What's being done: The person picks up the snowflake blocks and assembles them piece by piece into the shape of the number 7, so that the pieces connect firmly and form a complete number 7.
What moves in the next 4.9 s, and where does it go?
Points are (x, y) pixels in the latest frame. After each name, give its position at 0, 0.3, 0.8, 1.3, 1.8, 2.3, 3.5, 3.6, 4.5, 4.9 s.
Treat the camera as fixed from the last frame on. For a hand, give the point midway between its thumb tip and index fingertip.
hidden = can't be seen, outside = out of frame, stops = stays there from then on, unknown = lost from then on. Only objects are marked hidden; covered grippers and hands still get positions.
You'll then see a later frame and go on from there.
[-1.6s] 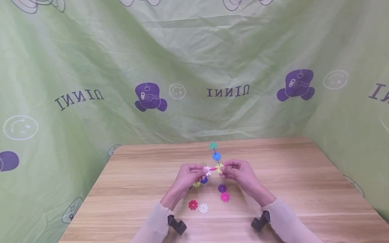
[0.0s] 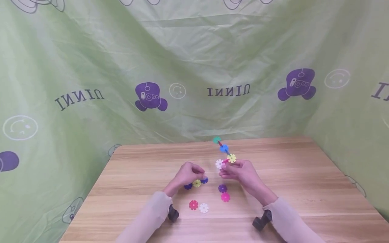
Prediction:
dark blue snowflake block: (204, 180) (205, 179) (204, 180) (206, 176) (209, 173) (210, 172) (214, 173) stops
left hand: (206, 177) (206, 179) (205, 183) (207, 179) (209, 176) (210, 175) (215, 176) (215, 176) (200, 179) (198, 186)

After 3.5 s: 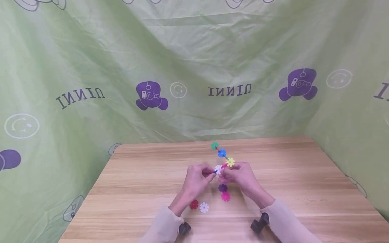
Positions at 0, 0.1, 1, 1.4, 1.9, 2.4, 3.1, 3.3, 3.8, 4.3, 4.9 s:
yellow snowflake block: (198, 184) (198, 184) (198, 184) (197, 183) (197, 183) (200, 183) (209, 177) (209, 176) (210, 176) (210, 178) (212, 173)
left hand: (215, 176) (215, 175) (200, 179) (198, 185) (197, 186) (198, 184) (207, 177) (209, 176) (210, 175) (210, 177) (211, 174)

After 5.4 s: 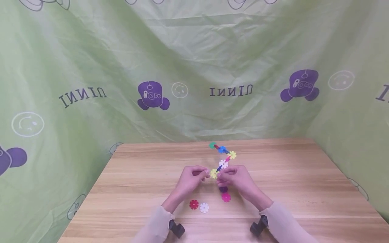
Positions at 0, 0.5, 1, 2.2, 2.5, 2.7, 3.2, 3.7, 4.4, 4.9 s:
dark blue snowflake block: (219, 169) (220, 167) (220, 166) (221, 166) (222, 167) (222, 167) (223, 168) (223, 165) stops
dark blue snowflake block: (190, 184) (190, 184) (190, 184) (210, 177) (212, 176) (213, 176) stops
left hand: (209, 173) (191, 182) (189, 187) (210, 180) (212, 181) (213, 181) (215, 180) (214, 180) (200, 195) (196, 204)

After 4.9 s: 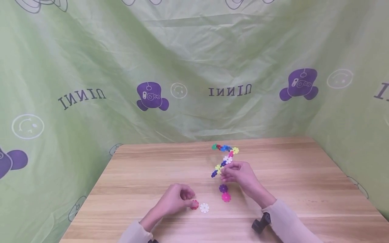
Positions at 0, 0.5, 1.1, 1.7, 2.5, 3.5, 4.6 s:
white snowflake block: (228, 159) (228, 160) (227, 160) (227, 160) (227, 160) (226, 154) (232, 150)
dark blue snowflake block: (224, 163) (223, 164) (223, 163) (223, 164) (222, 164) (224, 158) (230, 154)
yellow snowflake block: (219, 169) (218, 169) (219, 169) (218, 170) (218, 170) (220, 162) (225, 159)
dark blue snowflake block: (214, 173) (214, 174) (214, 174) (214, 174) (213, 175) (217, 168) (222, 163)
red snowflake block: (194, 205) (195, 203) (197, 200) (208, 183) (210, 180) (214, 173) (218, 168)
left hand: (196, 204) (195, 207) (197, 202) (208, 183) (210, 178) (214, 173) (205, 211)
right hand: (223, 171) (223, 171) (223, 172) (223, 172) (222, 172) (216, 178) (221, 173)

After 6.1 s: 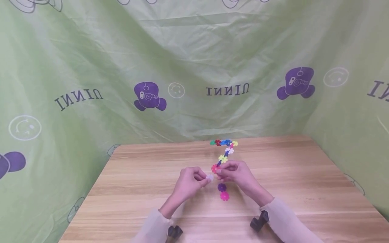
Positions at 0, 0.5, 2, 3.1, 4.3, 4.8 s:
multicolored snowflake block chain: (226, 142) (226, 142) (232, 138) (232, 140) (230, 139) (229, 138)
white snowflake block: (229, 151) (231, 150) (237, 145) stops
dark blue snowflake block: (226, 154) (227, 154) (234, 148) stops
yellow snowflake block: (223, 159) (224, 158) (230, 152) stops
dark blue snowflake block: (219, 163) (220, 163) (227, 156) stops
red snowflake block: (215, 169) (216, 168) (222, 161) stops
white snowflake block: (210, 178) (212, 174) (219, 167) stops
purple snowflake block: (222, 187) (222, 187) (222, 187) (220, 186) (212, 176) (214, 176)
left hand: (209, 182) (211, 178) (220, 186) (219, 188) (212, 176) (213, 176)
right hand: (219, 173) (219, 172) (226, 165) stops

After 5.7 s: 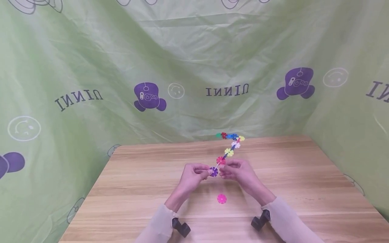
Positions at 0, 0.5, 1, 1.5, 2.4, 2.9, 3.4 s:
pink snowflake block: (222, 198) (222, 198) (222, 198) (222, 199) (220, 190) (213, 174) (213, 172)
left hand: (212, 171) (215, 172) (221, 201) (223, 203) (221, 193) (213, 177) (215, 176)

